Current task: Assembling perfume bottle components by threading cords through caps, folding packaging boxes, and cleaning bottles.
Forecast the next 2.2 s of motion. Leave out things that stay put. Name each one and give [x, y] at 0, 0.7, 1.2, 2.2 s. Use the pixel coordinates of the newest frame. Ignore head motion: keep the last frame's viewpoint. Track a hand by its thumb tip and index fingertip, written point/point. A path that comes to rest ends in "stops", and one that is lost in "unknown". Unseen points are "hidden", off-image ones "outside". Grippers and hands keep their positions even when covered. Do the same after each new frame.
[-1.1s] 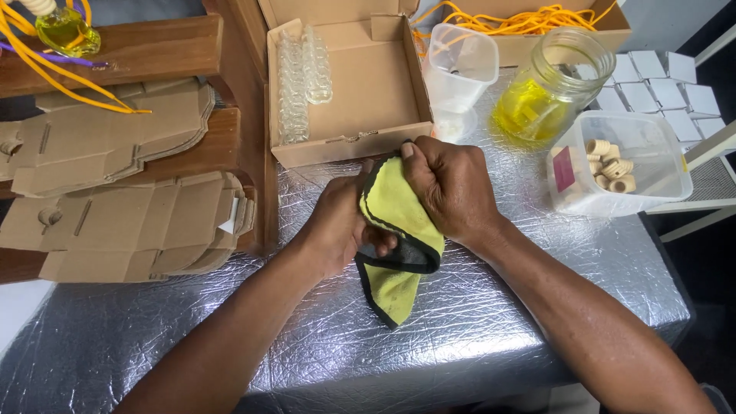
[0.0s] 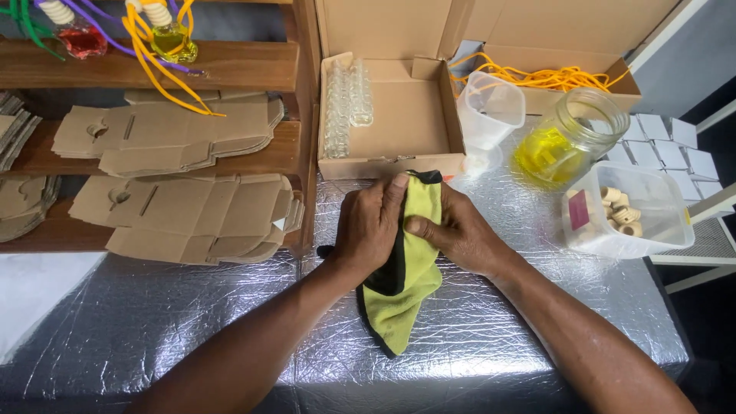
yellow-green cloth with black trim: [405, 262] [409, 274] [408, 284] [432, 256]
left hand: [403, 178]/[403, 205] [402, 168]/[434, 178] [386, 178]/[406, 169] [383, 172]/[435, 167]
right hand: [403, 219]/[408, 216] [406, 213]/[403, 172] [406, 203]/[409, 149] [457, 170]/[456, 153]

